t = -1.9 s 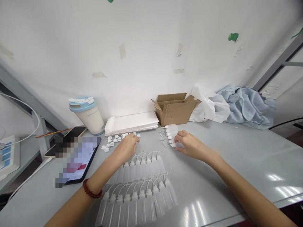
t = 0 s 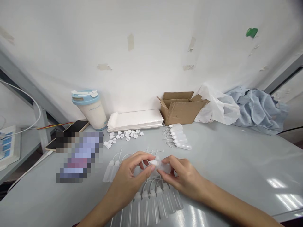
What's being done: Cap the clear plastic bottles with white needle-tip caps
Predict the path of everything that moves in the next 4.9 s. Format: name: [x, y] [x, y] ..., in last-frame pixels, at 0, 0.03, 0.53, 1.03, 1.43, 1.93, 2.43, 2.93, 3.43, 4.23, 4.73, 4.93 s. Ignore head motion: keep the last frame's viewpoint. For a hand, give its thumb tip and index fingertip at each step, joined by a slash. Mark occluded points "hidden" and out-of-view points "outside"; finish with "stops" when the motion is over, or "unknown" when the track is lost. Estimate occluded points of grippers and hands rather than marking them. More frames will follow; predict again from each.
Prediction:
clear plastic bottle: [164, 167] [164, 167] [165, 167] [164, 168] [162, 171] [161, 171] [161, 171] [162, 171] [164, 174] [163, 159] [179, 130] [179, 131]
white needle-tip cap: [153, 162] [153, 163] [155, 167] [154, 166] [155, 170] [155, 170] [154, 169] [154, 169] [154, 171] [155, 160] [173, 130] [172, 131]
left hand: [153, 165]/[155, 162] [154, 165]/[156, 163] [151, 169]/[159, 166] [152, 169]/[158, 169] [153, 166]/[154, 180] [153, 166]/[150, 184] [153, 168]/[153, 183] [156, 170]/[155, 184] [154, 175]/[157, 176] [153, 165]/[154, 171] [141, 151]/[139, 146] [140, 151]/[138, 145]
right hand: [161, 169]/[162, 166] [161, 170]/[162, 166] [160, 174]/[159, 169] [159, 172]/[159, 177] [158, 175]/[158, 179] [158, 175]/[157, 180] [158, 172]/[159, 180] [159, 171]/[159, 180] [160, 165]/[167, 184] [165, 158]/[161, 161] [181, 129]/[182, 129] [180, 130]/[181, 130]

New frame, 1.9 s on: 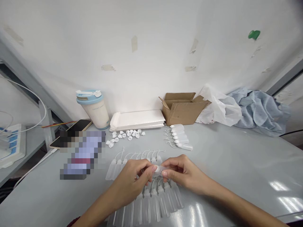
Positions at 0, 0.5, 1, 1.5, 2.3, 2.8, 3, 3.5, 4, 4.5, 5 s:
clear plastic bottle: [163, 170] [163, 170] [164, 170] [166, 173] [165, 159] [181, 130] [180, 131] [182, 133] stops
clear plastic bottle: [178, 196] [178, 196] [178, 196] [178, 196] [178, 196] [178, 196] [178, 196] [178, 196] [182, 196] [179, 193] [180, 179]
white needle-tip cap: [157, 169] [156, 168] [156, 168] [156, 171] [158, 160] [174, 130] [174, 131] [175, 134] stops
white needle-tip cap: hidden hidden hidden hidden hidden hidden hidden hidden [144, 135] [143, 147] [148, 158]
left hand: [156, 166]/[152, 182] [155, 167]/[155, 182] [158, 169]/[157, 183] [157, 174]/[159, 175] [156, 164]/[156, 171] [143, 151]/[141, 145] [143, 150]/[141, 144] [138, 148]/[138, 148] [148, 136]/[146, 132] [145, 147]/[141, 150] [152, 161]/[149, 162]
right hand: [160, 174]/[159, 179] [160, 171]/[161, 179] [161, 170]/[161, 179] [163, 164]/[169, 183] [167, 158]/[163, 160] [182, 130]/[183, 130] [181, 131]/[183, 131] [187, 127]/[189, 130] [186, 191]/[200, 196] [179, 194]/[197, 195] [180, 184]/[195, 183]

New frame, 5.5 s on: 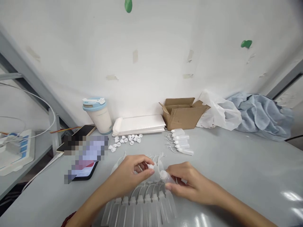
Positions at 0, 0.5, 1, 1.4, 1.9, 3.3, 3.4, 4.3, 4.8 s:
clear plastic bottle: [168, 180] [163, 181] [169, 173] [166, 169] [168, 167] [168, 169] [166, 170] [166, 172] [182, 138]
white needle-tip cap: [151, 166] [155, 174] [159, 170] [155, 168] [158, 168] [158, 171] [157, 172] [159, 172] [176, 137]
left hand: [153, 169]/[155, 168] [158, 180]/[160, 177] [160, 174]/[162, 174] [160, 173]/[161, 173] [158, 168]/[157, 179] [160, 171]/[162, 184] [160, 172]/[159, 189] [159, 172]/[157, 184] [130, 143]/[132, 141]
right hand: [165, 184]/[177, 189] [162, 183]/[173, 195] [166, 162]/[168, 182] [163, 173]/[162, 172] [166, 169]/[162, 172] [168, 172]/[162, 173] [168, 172]/[162, 174] [163, 163]/[178, 176] [181, 138]/[179, 137]

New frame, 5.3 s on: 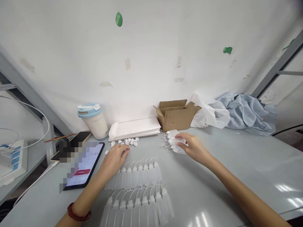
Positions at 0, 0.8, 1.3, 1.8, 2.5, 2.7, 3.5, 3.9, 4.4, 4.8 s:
clear plastic bottle: [179, 141] [174, 129] stops
clear plastic bottle: [168, 203] [168, 203] [168, 203] [167, 200] [163, 168] [161, 172] [160, 167] stops
white needle-tip cap: [172, 141] [168, 130] stops
white needle-tip cap: hidden [124, 146] [128, 147] [136, 151] [149, 163] [152, 166] stops
left hand: [128, 150]/[130, 151] [125, 147]/[127, 143] [131, 147]/[129, 145] [137, 152]/[136, 149] [150, 165]/[152, 161] [152, 168]/[154, 164] [153, 169]/[157, 172] [153, 166]/[154, 171] [155, 168]/[154, 169] [155, 166]/[152, 174]
right hand: [177, 141]/[175, 139] [174, 129]/[171, 129] [161, 163]/[165, 171] [171, 201]/[184, 199] [160, 172]/[167, 177] [161, 181]/[169, 185] [158, 162]/[165, 171] [158, 164]/[163, 173] [159, 157]/[164, 173] [159, 161]/[166, 174]

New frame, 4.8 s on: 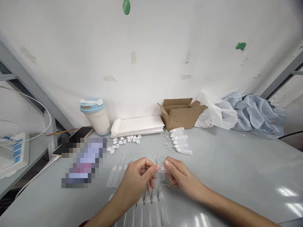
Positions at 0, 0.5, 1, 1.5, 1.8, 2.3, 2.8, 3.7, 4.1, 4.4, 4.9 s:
clear plastic bottle: [164, 169] [164, 171] [164, 171] [164, 172] [165, 170] [166, 169] [167, 158] [180, 133] [179, 134] stops
white needle-tip cap: [157, 167] [157, 168] [157, 169] [158, 172] [157, 170] [157, 170] [160, 156] [173, 134] stops
white needle-tip cap: hidden hidden hidden hidden hidden hidden hidden [115, 153] [114, 155] [115, 156] [132, 151]
left hand: [160, 166]/[156, 174] [159, 169]/[156, 177] [158, 170]/[158, 182] [158, 168]/[156, 185] [159, 172]/[160, 178] [158, 171]/[157, 187] [141, 155]/[144, 154] [113, 154]/[114, 157] [110, 157]/[113, 159] [109, 158]/[113, 162] [134, 152]/[138, 148]
right hand: [163, 161]/[170, 175] [164, 162]/[170, 176] [164, 162]/[170, 176] [162, 164]/[172, 178] [163, 161]/[172, 179] [165, 168]/[164, 178] [170, 152]/[171, 167] [182, 134]/[180, 131] [183, 133]/[181, 132] [172, 149]/[170, 150] [162, 175]/[162, 179]

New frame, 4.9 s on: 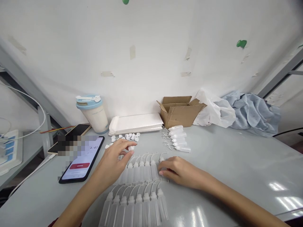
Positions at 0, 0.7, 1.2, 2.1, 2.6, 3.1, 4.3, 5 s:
clear plastic bottle: [162, 168] [158, 174] [161, 177] [161, 177] [161, 164] [164, 165] [165, 170] [165, 171]
white needle-tip cap: [131, 148] [153, 157] [155, 162] [154, 162] [152, 162] [157, 167] [158, 174] [157, 171]
left hand: [134, 150]/[137, 146] [153, 159]/[155, 155] [155, 159]/[153, 150] [158, 164]/[157, 160] [156, 160]/[156, 164] [159, 168]/[162, 170] [160, 177]/[157, 190] [162, 173]/[152, 189]
right hand: [162, 172]/[161, 176] [160, 188]/[163, 191] [167, 184]/[165, 175] [168, 182]/[170, 174] [164, 157]/[168, 162] [166, 156]/[166, 169] [166, 166]/[163, 174] [165, 176]/[159, 170]

